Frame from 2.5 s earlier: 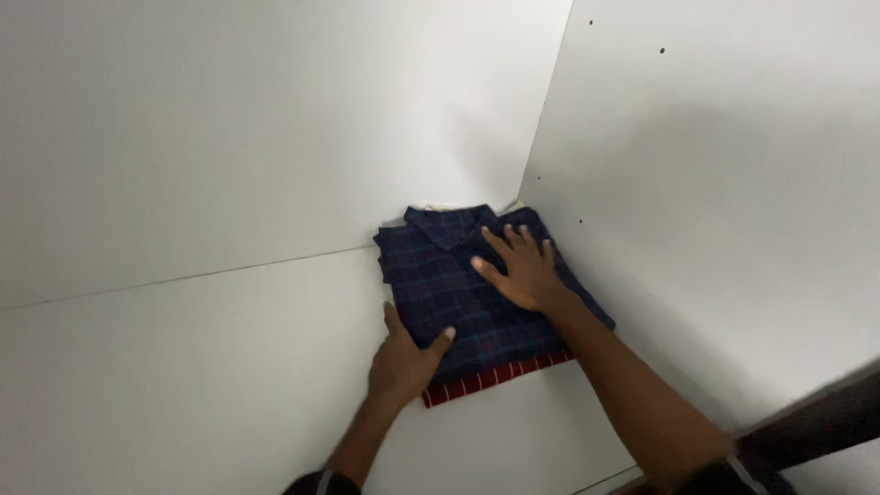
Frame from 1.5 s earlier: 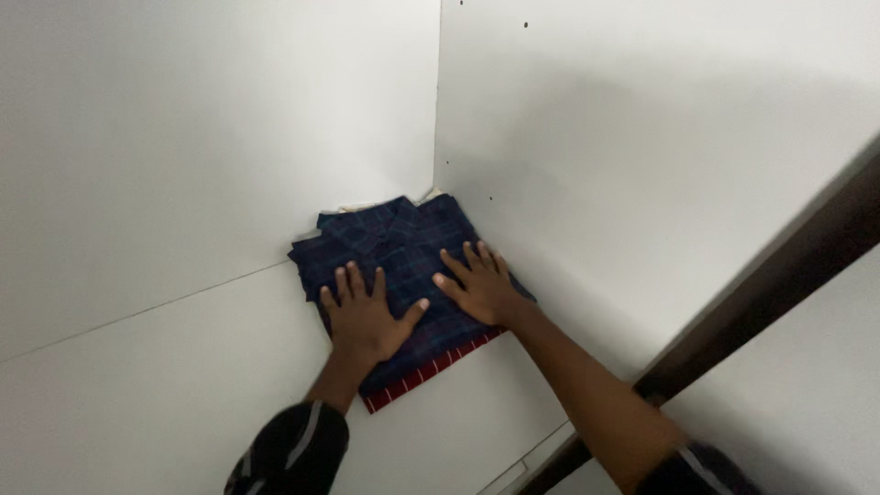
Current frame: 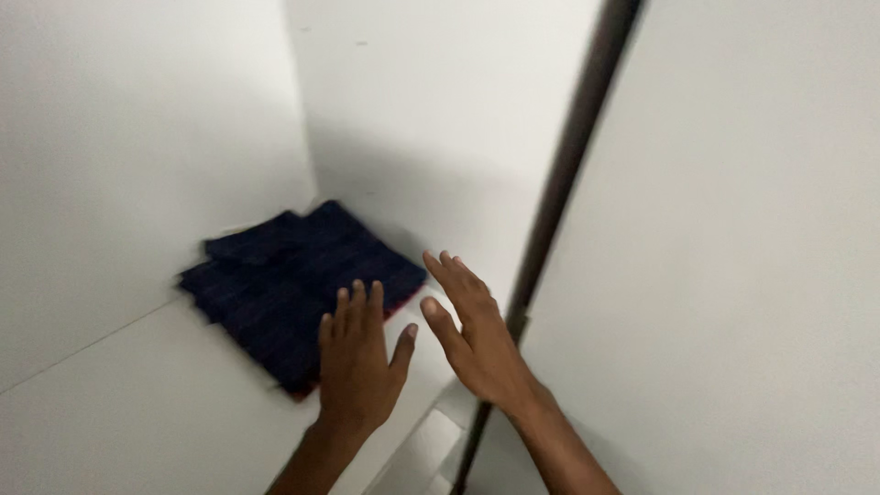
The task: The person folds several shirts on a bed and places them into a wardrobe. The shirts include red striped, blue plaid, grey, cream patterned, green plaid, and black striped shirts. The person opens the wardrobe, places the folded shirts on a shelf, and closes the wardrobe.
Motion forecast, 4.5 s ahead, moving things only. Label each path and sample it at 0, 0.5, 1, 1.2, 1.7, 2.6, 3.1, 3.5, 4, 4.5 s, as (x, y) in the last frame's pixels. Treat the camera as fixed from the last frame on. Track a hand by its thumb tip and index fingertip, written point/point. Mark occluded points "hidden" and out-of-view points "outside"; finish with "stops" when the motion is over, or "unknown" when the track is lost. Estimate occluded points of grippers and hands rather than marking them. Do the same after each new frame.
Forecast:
left hand: (412, 329)/(371, 284) (658, 478)/(613, 377) outside unknown
right hand: (429, 301)/(432, 255) outside/(791, 423) unknown

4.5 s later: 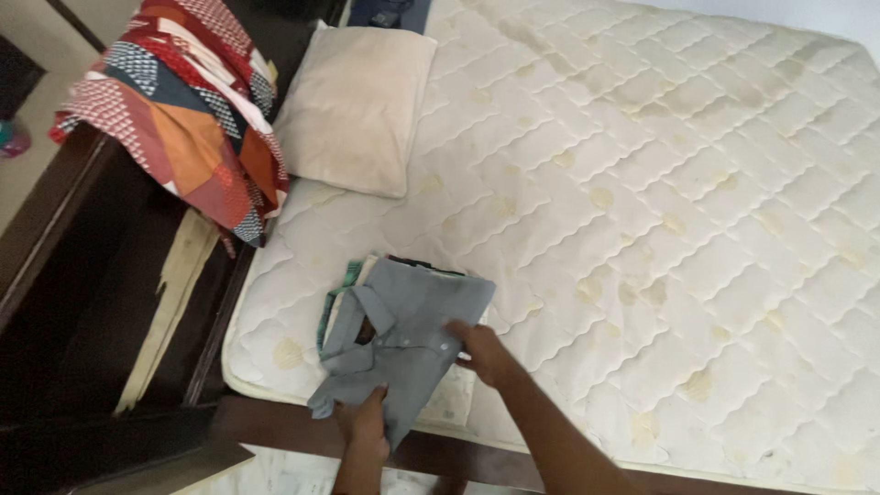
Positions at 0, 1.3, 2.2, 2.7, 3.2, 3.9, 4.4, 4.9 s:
folded grey shirt: (403, 344) (374, 433) outside outside outside outside outside outside
left hand: (383, 388)/(346, 399) outside outside outside unknown
right hand: (446, 325)/(446, 327) (333, 416)/(310, 378) outside outside outside outside outside outside

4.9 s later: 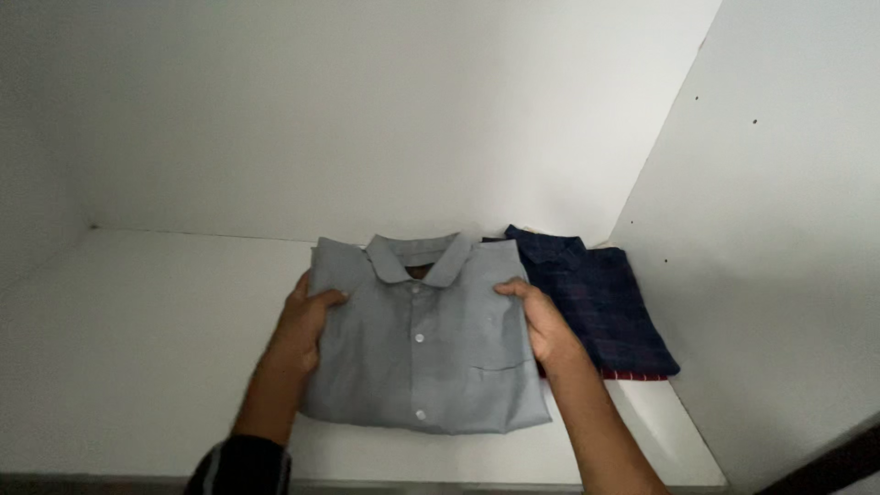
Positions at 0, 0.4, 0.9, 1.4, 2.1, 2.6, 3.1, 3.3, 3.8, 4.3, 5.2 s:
folded grey shirt: (419, 336) (416, 287) (390, 297) (388, 309) (388, 309) (388, 309) (388, 309) (388, 309) (388, 309) (388, 309) hidden
left hand: (348, 293)/(329, 268) (352, 258)/(332, 242) (335, 272)/(317, 264) (333, 265)/(307, 236) (386, 325)/(354, 291) (392, 325)/(361, 299) (464, 329)/(449, 310) (488, 354)/(473, 331) outside outside unknown
right hand: (499, 286)/(486, 291) (482, 259)/(475, 262) (453, 274)/(467, 256) (448, 265)/(456, 227) (395, 320)/(425, 293) (420, 313)/(449, 286) (502, 310)/(510, 299) (532, 335)/(533, 320) outside/(598, 493) outside unknown

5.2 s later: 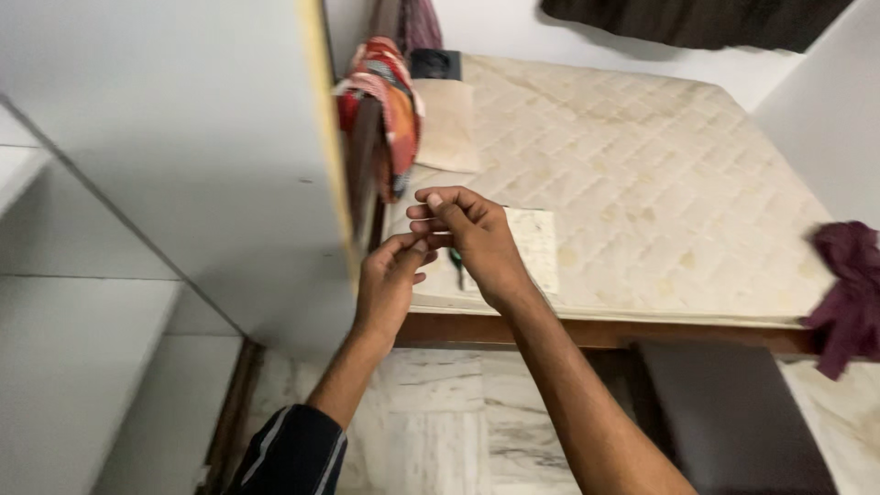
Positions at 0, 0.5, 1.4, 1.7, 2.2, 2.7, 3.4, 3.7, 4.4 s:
folded cream patterned shirt: (523, 250) (523, 250) (523, 250) (523, 250) (523, 250) (523, 250) (497, 249) (499, 247) (504, 240)
left hand: (420, 245)/(432, 241) (517, 252)/(521, 252) (519, 278)/(502, 246) (517, 273)/(501, 249) (523, 256)/(496, 248) (493, 256)/(485, 281) (486, 270)/(485, 293) (502, 279)/(500, 300) (507, 269)/(511, 275)
right hand: (435, 196)/(418, 201) (572, 213)/(556, 214) (553, 243)/(554, 227) (547, 248)/(547, 230) (539, 240)/(540, 231) (535, 256)/(544, 249) (530, 258)/(543, 264) (529, 250)/(530, 259) (531, 244)/(528, 253)

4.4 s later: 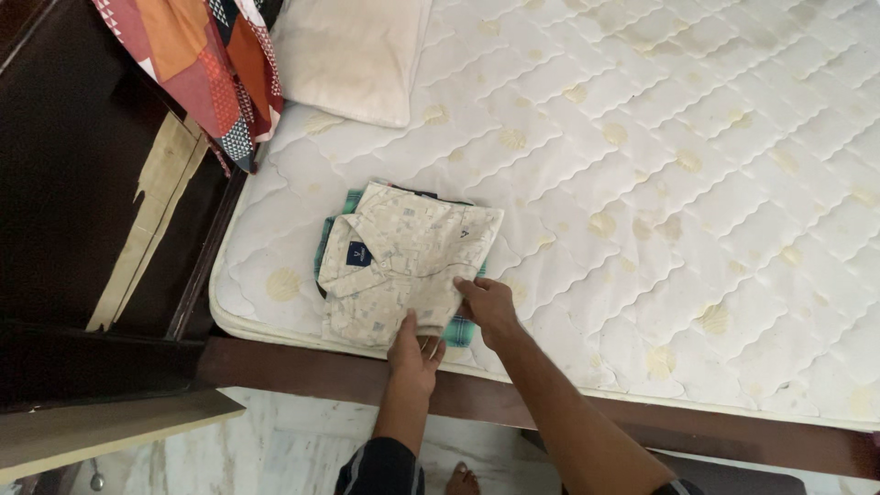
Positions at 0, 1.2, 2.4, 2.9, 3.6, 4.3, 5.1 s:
folded cream patterned shirt: (410, 268) (395, 265) (388, 365) (335, 379) outside hidden hidden
left hand: (411, 312)/(420, 317) (363, 312)/(370, 303) (303, 429)/(284, 349) (216, 433)/(228, 375) outside unknown
right hand: (458, 279)/(457, 284) (438, 264)/(434, 259) (477, 313)/(452, 289) (456, 325)/(449, 281) outside unknown

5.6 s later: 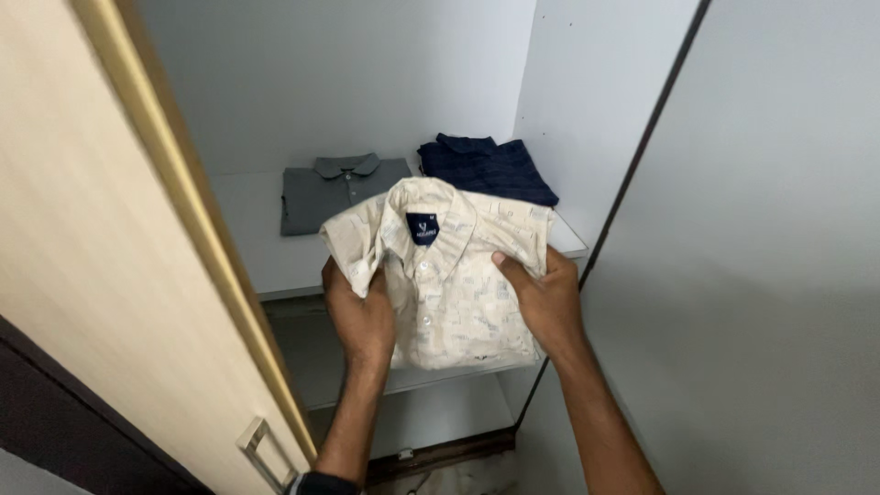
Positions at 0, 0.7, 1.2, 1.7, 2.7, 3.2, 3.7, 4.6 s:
folded cream patterned shirt: (443, 279) (410, 222) (380, 196) (357, 147) (347, 175) (345, 173) (347, 174) (353, 169)
left hand: (380, 265)/(365, 242) (359, 205)/(348, 199) (328, 190)/(317, 190) (299, 129)/(284, 134) (311, 151)/(304, 160) (310, 150)/(301, 154) (314, 160)/(287, 158) (346, 179)/(329, 165)
right hand: (497, 257)/(497, 247) (453, 170)/(453, 166) (411, 144)/(409, 142) (395, 101)/(392, 100) (382, 146)/(398, 140) (376, 146)/(399, 135) (382, 151)/(403, 141) (359, 171)/(373, 158)

